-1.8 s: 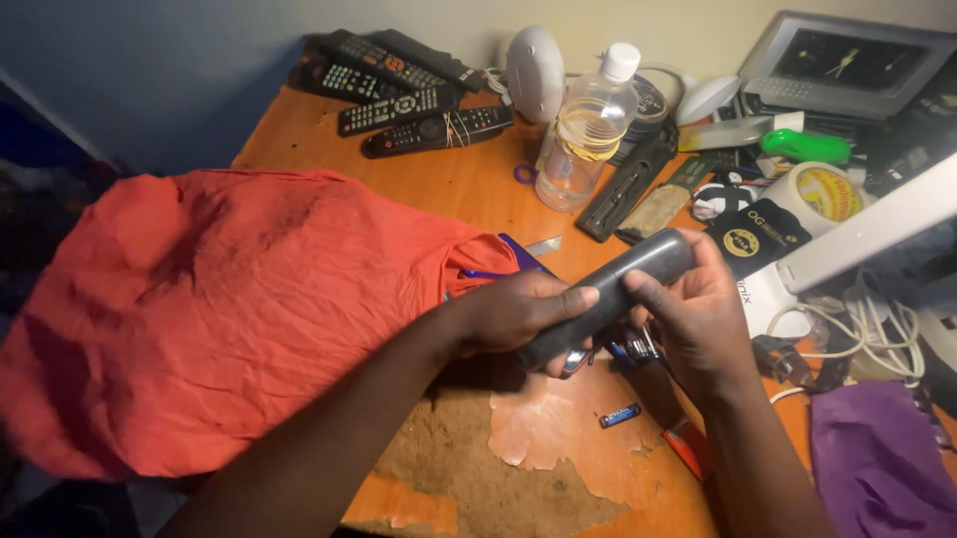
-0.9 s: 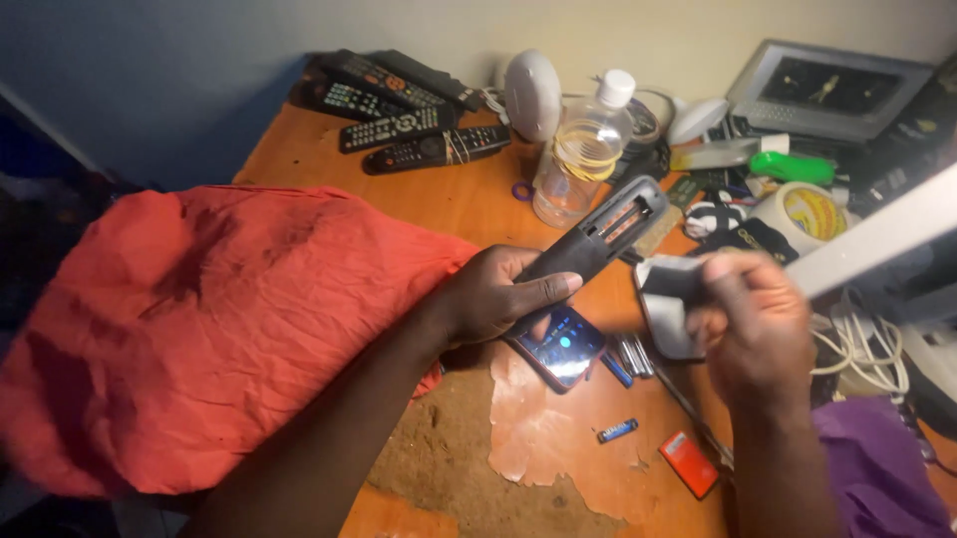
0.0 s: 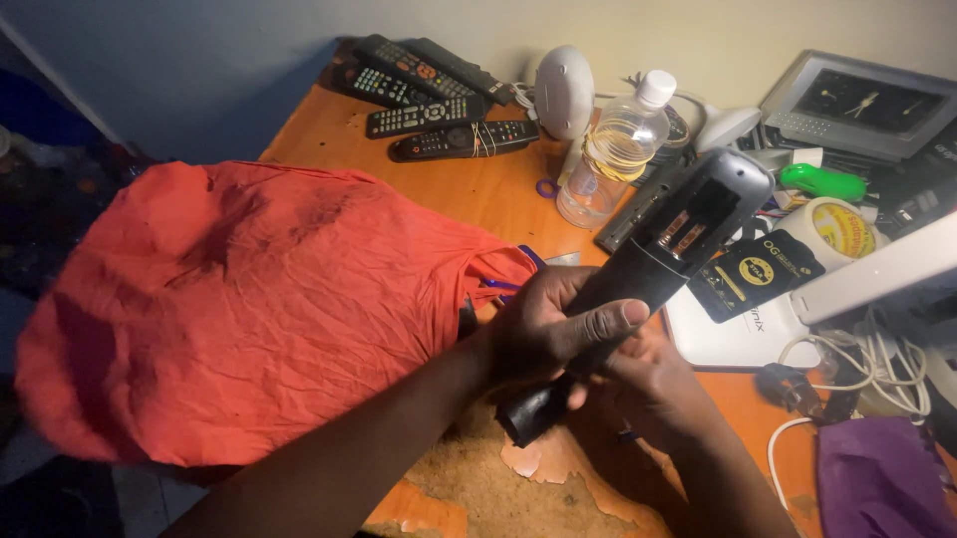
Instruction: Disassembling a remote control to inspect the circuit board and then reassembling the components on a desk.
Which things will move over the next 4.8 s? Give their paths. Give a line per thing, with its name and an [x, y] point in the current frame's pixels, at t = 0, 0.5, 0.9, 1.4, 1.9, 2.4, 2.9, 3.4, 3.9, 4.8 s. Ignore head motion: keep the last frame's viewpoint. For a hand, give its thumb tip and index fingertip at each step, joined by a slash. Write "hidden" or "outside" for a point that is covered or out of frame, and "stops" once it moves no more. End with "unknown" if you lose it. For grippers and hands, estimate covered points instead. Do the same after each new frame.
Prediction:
black GLD remote control: [658, 262] [614, 219] [605, 242] [631, 284] [594, 216] [601, 233] [595, 240] [593, 238] [606, 236] [612, 247]
blue AAA battery: hidden [624, 322] [669, 300] [728, 272] [660, 293] [641, 301] [599, 316] [591, 301] [595, 312] hidden
blue AAA battery: hidden hidden hidden [710, 318] hidden hidden hidden hidden [642, 301] hidden
left hand: [640, 315]/[619, 333] [615, 275]/[631, 259] [577, 229]/[600, 273] [596, 271]/[623, 308] [561, 226]/[598, 260] [574, 240]/[600, 263] [582, 252]/[595, 264] [581, 259]/[601, 264] [588, 256]/[608, 263] [591, 275]/[593, 291]
right hand: [585, 346]/[573, 360] [596, 331]/[592, 334] [665, 307]/[654, 315] [710, 284]/[713, 257] [664, 305]/[655, 281] [647, 312]/[645, 288] [596, 335]/[597, 304] [588, 325]/[600, 299] [629, 312]/[643, 289] [600, 323]/[610, 305]

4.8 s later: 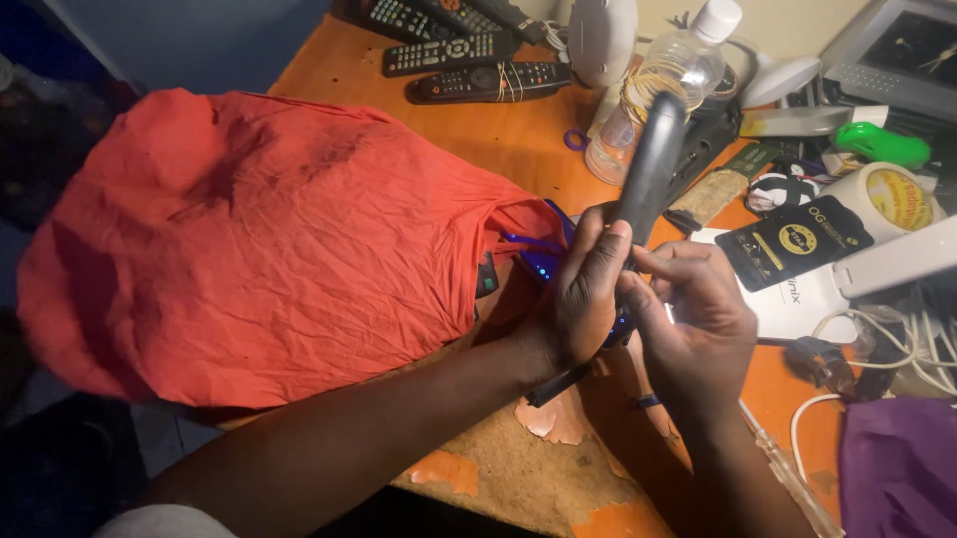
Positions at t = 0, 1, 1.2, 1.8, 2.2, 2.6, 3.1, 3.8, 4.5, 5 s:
black GLD remote control: [643, 194] [538, 122] [542, 129] [601, 139] [591, 164] hidden hidden hidden hidden hidden
smartphone in orange case: [616, 323] [637, 249] [731, 210] [639, 266] [650, 271] [627, 278] [586, 294] stops
left hand: [617, 225]/[617, 243] [591, 157]/[552, 147] [585, 150]/[567, 138] [587, 180]/[597, 162] [583, 193]/[618, 141] [568, 196]/[603, 156] [610, 254]/[604, 177] [614, 237]/[602, 190] [615, 247]/[611, 165] [620, 231]/[619, 185]
right hand: [623, 276]/[636, 258] [609, 313]/[673, 217] [698, 271]/[725, 238] [681, 330]/[636, 228] [668, 344]/[656, 222] [639, 348]/[636, 240] [595, 359]/[595, 263] [590, 361]/[588, 266] stops

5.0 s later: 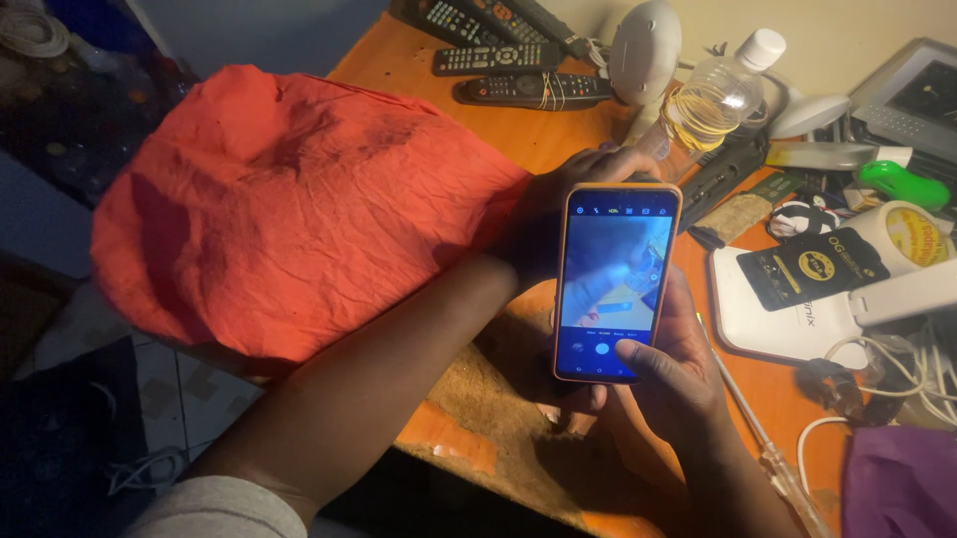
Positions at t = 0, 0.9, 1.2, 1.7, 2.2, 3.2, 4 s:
black GLD remote control: hidden hidden hidden [562, 121] [600, 178] [695, 280] [571, 71]
smartphone in orange case: [616, 284] [615, 286] [613, 286] [572, 348] [565, 385] stops
left hand: [655, 229]/[657, 189] [641, 246]/[648, 184] [632, 261]/[655, 187] [572, 97]/[572, 101] [597, 113]/[597, 125] [688, 287]/[647, 266] [580, 114]/[589, 118]
right hand: [623, 347]/[625, 264] [618, 350]/[624, 264] [615, 350]/[621, 264] [595, 346]/[578, 310] [617, 327]/[616, 336] [800, 260]/[710, 240] [704, 260]/[665, 271]

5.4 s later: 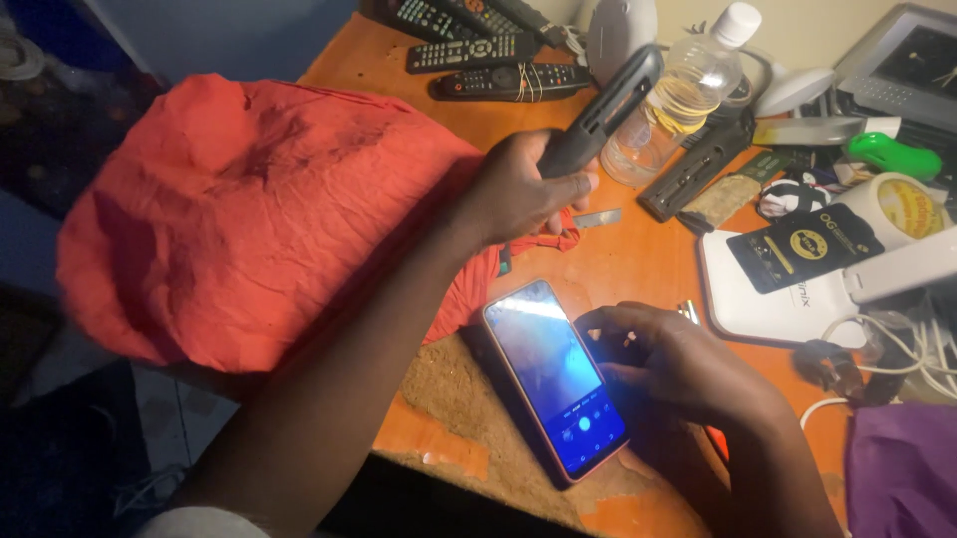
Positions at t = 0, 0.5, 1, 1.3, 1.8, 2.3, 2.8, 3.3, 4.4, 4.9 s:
black GLD remote control: [598, 117] [588, 208] [601, 243] [586, 253] [618, 265] [616, 281] [634, 276] [622, 271] [527, 30] [505, 30]
black battery cover: hidden [604, 348] [612, 349] [640, 312] [689, 266] [675, 266] [699, 261] [679, 242] hidden hidden
smartphone in orange case: [555, 380] [545, 377] [545, 385] [540, 388] [543, 396] stops
blue AAA battery: hidden hidden hidden [709, 315] [769, 277] [746, 271] [764, 273] hidden hidden hidden
blue AAA battery: hidden hidden hidden hidden [777, 289] [748, 285] hidden hidden hidden hidden
red cloth bag: [266, 217] [266, 217] [266, 217] [266, 217] [266, 217] [266, 217] [266, 217] [266, 217] [266, 217] [334, 244]
left hand: [593, 185]/[589, 176] [568, 260]/[565, 250] [584, 283]/[560, 279] [584, 286]/[552, 283] [619, 272]/[602, 293] [647, 274]/[613, 307] [659, 269]/[636, 306] [651, 267]/[621, 291] [503, 48]/[529, 32] [492, 270]/[484, 240]
right hand: [595, 379]/[578, 336] [588, 384]/[575, 329] [605, 380]/[618, 353] [661, 333]/[675, 315] [722, 264]/[713, 242] [695, 249]/[702, 235] [726, 239]/[723, 257] [667, 246]/[703, 219] [690, 271]/[673, 271] [656, 287]/[638, 291]

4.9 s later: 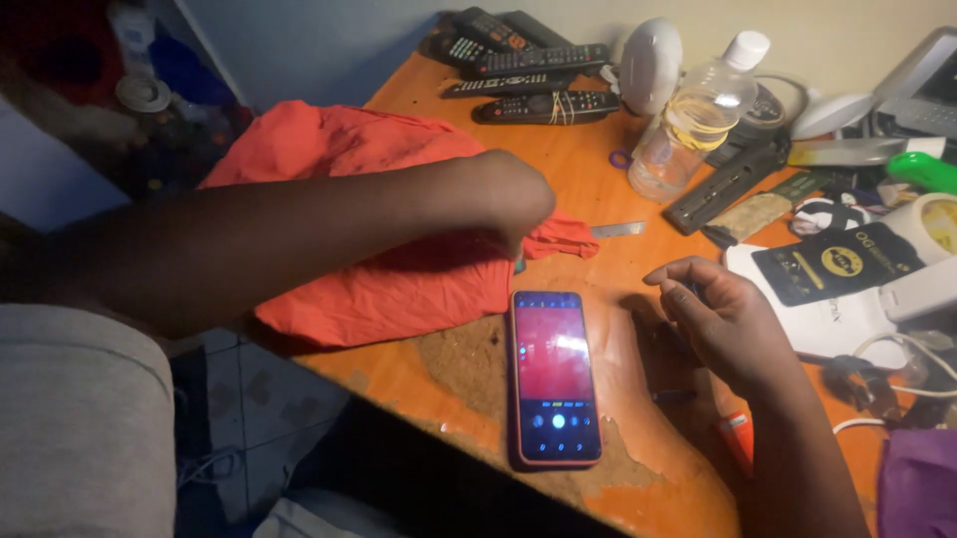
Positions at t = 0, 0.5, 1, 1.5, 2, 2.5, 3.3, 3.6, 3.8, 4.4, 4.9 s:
black remote with red and green top buttons: hidden hidden [579, 156] [610, 322] [569, 350] [611, 314] [612, 176] [613, 183] [616, 192] [641, 223] [645, 232]
blue AAA battery: hidden hidden hidden hidden hidden hidden hidden hidden [683, 274] [657, 255] [669, 252]
blue AAA battery: hidden hidden hidden hidden hidden hidden hidden hidden [705, 288] [697, 282] [689, 275]
red cloth bag: [381, 232] [380, 237] [349, 207] stops
left hand: [517, 265]/[512, 238] [538, 230]/[524, 224] [602, 67]/[623, 71] [640, 186]/[658, 183] [668, 225]/[686, 231] [575, 310]/[632, 279] [579, 157]/[612, 218] [587, 171]/[615, 223] [601, 196]/[615, 222] [623, 238]/[604, 266] [634, 252]/[616, 274]
right hand: [669, 284]/[652, 288] [675, 286]/[657, 287] [689, 271]/[669, 271] [597, 311]/[581, 287] [569, 349]/[592, 304] [616, 350]/[611, 311] [677, 281]/[681, 292] [676, 280]/[668, 278] [677, 289]/[668, 259] [678, 251]/[688, 248] [667, 257]/[684, 258]

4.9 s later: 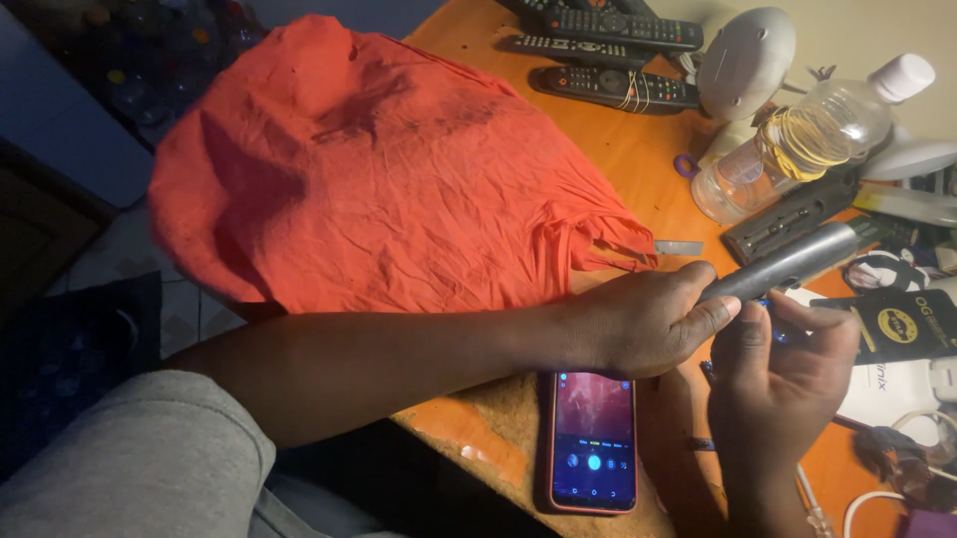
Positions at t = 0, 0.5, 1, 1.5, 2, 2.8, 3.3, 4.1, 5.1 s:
smartphone in orange case: [594, 427] [594, 427] [594, 427] [594, 427] [594, 427] [594, 427] [593, 403] [914, 293] [738, 333]
black remote with red and green top buttons: [748, 281] [737, 253] [717, 233] [722, 246] [744, 249] [808, 162] [693, 149] [656, 139] [683, 192]
blue AAA battery: [760, 303] [738, 272] [717, 240] [725, 250] [737, 261] hidden hidden hidden hidden
blue AAA battery: [779, 336] [769, 322] [760, 309] [736, 304] [723, 316] hidden hidden hidden hidden
left hand: [734, 304]/[694, 318] [729, 264]/[718, 291] [704, 221]/[696, 261] [713, 232]/[700, 278] [720, 254]/[694, 292] [719, 196]/[730, 244] [714, 198]/[678, 176] [669, 176]/[658, 149] [669, 212]/[703, 199]
right hand: [757, 309]/[776, 314] [722, 316]/[753, 266] [756, 320]/[762, 304] [724, 321]/[745, 278] [731, 315]/[756, 311] [675, 328]/[671, 309] [576, 445]/[636, 319] [886, 371]/[833, 308] [836, 391]/[740, 294]

